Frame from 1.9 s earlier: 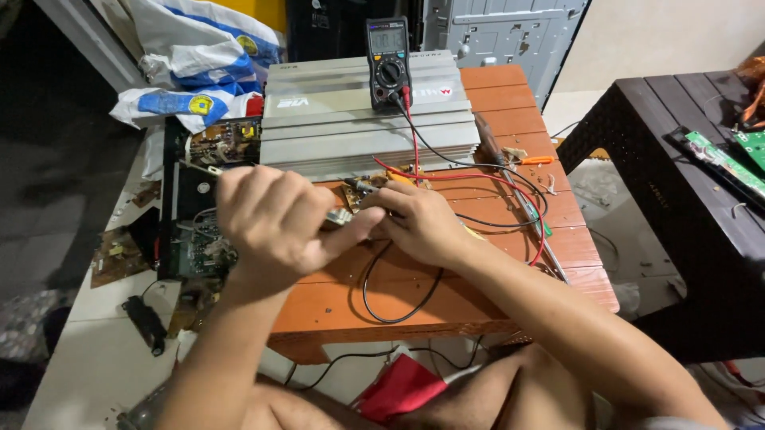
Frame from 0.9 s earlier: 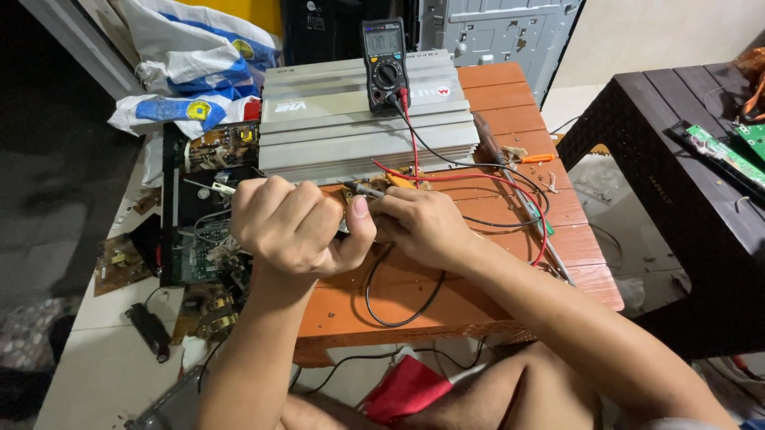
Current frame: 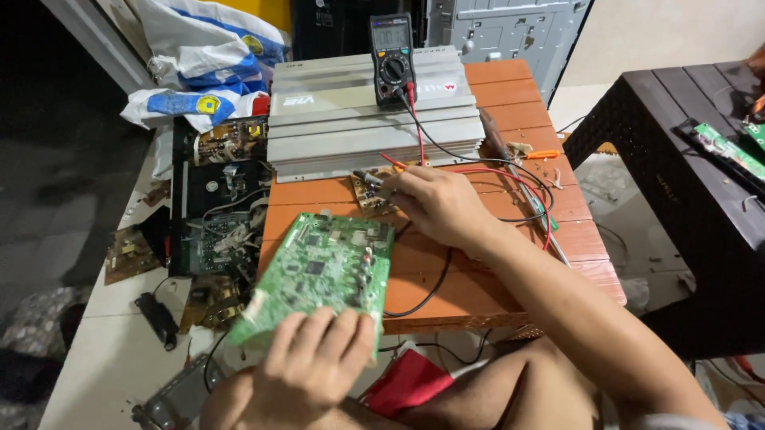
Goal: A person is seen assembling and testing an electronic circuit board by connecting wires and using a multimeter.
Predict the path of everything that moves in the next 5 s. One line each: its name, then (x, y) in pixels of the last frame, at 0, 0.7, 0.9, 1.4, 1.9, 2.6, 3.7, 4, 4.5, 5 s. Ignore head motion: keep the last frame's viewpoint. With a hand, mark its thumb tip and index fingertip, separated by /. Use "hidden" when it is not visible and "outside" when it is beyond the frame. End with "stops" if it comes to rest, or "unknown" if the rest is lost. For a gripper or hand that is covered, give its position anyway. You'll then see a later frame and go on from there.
green circuit board: (318, 284) (333, 290) (330, 292) (338, 290) (337, 289) (322, 232) (333, 175) (335, 174) stops
left hand: (362, 326)/(362, 311) (381, 292)/(354, 207) (389, 295)/(357, 230) (385, 304)/(354, 234) (320, 358)/(276, 323) (281, 262)/(280, 239) (370, 201)/(329, 122) (352, 187)/(339, 120) (359, 184)/(341, 115) (359, 185)/(339, 116)
right hand: (398, 200)/(387, 189) (399, 220)/(386, 214) (395, 215)/(389, 207) (392, 224)/(398, 222) (394, 224)/(387, 215) (393, 211)/(385, 203) (400, 203)/(401, 199) (393, 200)/(400, 200) stops

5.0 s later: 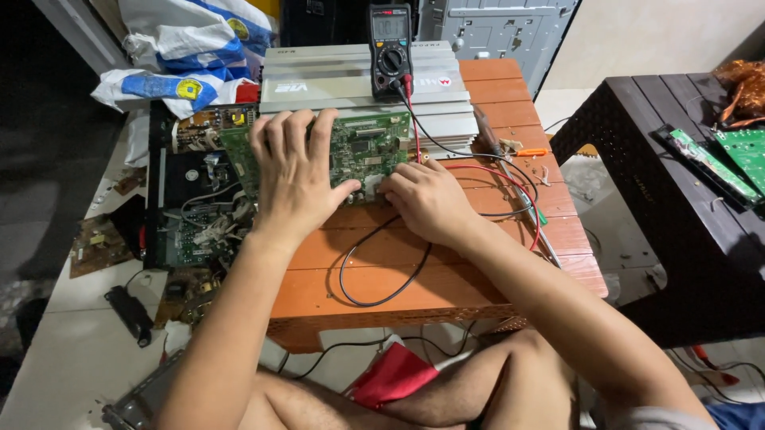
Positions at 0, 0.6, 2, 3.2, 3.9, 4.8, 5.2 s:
rusty flat metal blade: hidden hidden (393, 179) (379, 182) (377, 186) (374, 189) (371, 191)
left hand: (350, 177)/(334, 106) (350, 178)/(332, 106) (349, 178)/(335, 106) (345, 174)/(336, 104) (346, 173)/(335, 106) (339, 170)/(337, 105) (336, 169)/(338, 103)
right hand: (384, 194)/(388, 191) (387, 193)/(390, 191) (399, 183)/(394, 171) (398, 198)/(399, 191) stops

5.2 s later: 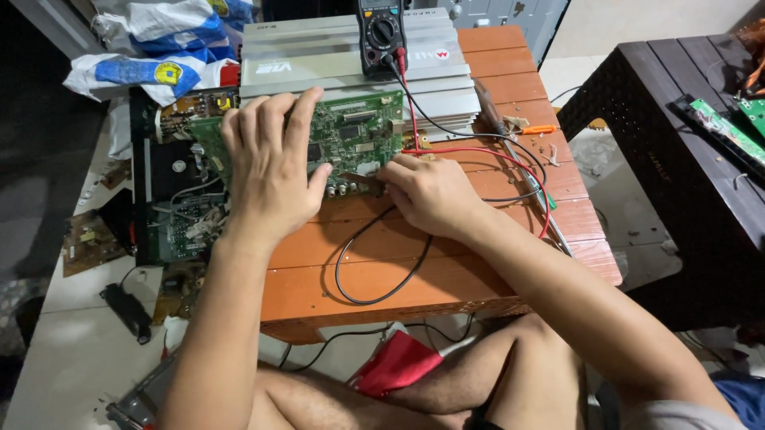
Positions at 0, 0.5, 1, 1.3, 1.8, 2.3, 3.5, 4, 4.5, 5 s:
rusty flat metal blade: (363, 180) (371, 187) hidden hidden hidden hidden (372, 183) (371, 163) stops

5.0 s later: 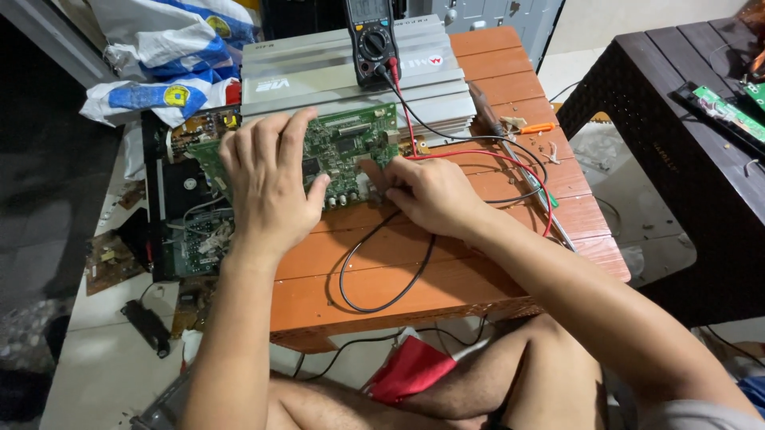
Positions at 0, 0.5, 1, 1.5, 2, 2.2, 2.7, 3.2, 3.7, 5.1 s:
rusty flat metal blade: (375, 174) (376, 172) (380, 171) (381, 172) (380, 171) (376, 174) (374, 168) (370, 172) (365, 179) (364, 186)
right hand: (392, 195)/(394, 183) (394, 197)/(396, 182) (398, 197)/(397, 180) (395, 198)/(395, 180) (395, 197)/(393, 180) (391, 204)/(390, 188) (392, 194)/(390, 178) (391, 198)/(389, 186) (391, 197)/(390, 190) (389, 199)/(383, 196)

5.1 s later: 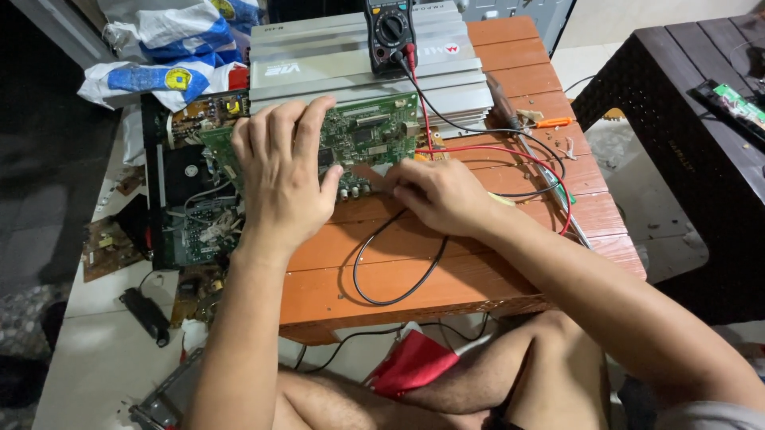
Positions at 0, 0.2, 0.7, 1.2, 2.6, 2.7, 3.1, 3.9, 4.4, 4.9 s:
rusty flat metal blade: (373, 177) (372, 171) (374, 175) (371, 180) (372, 177) (375, 172) (388, 164) (390, 172) stops
right hand: (399, 191)/(393, 188) (397, 188)/(395, 180) (399, 189)/(393, 183) (400, 189)/(397, 183) (400, 189)/(395, 183) (400, 187)/(397, 180) (406, 186)/(406, 171) (406, 189)/(405, 176) stops

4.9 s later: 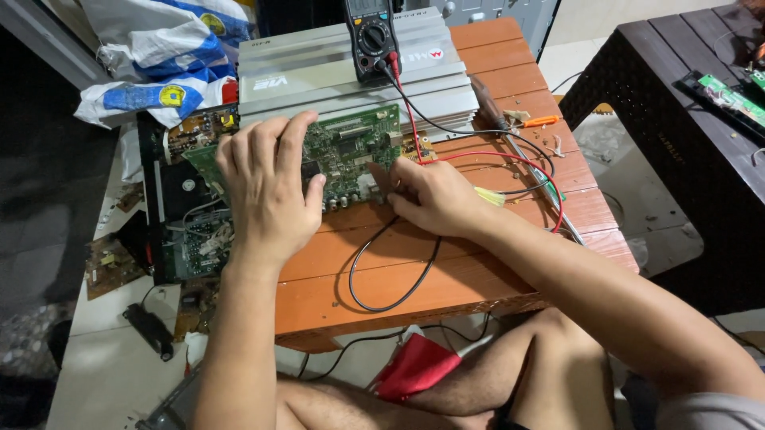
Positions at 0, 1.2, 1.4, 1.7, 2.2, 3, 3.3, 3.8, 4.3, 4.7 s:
green circuit board: (305, 162) (312, 164) (312, 173) (314, 168) (310, 183) (294, 152) (302, 153) (303, 147) (275, 169) (269, 192)
rusty flat metal blade: (381, 178) (380, 186) (413, 151) (510, 82) (476, 70) (384, 154) (386, 151) (388, 152) (436, 125) (433, 101)
left hand: (321, 173)/(316, 111) (323, 175)/(318, 110) (332, 185)/(309, 121) (331, 179)/(261, 159) (322, 185)/(255, 184) (314, 155)/(236, 146) (323, 153)/(245, 143) (323, 150)/(247, 138) (278, 173)/(219, 177) (273, 194)/(219, 206)
right hand: (395, 203)/(395, 187) (394, 210)/(397, 203) (415, 155)/(421, 151) (497, 95)/(502, 91) (472, 91)/(473, 89) (410, 158)/(398, 152) (411, 155)/(400, 152) (413, 162)/(402, 156) (433, 142)/(434, 131) (436, 121)/(439, 125)

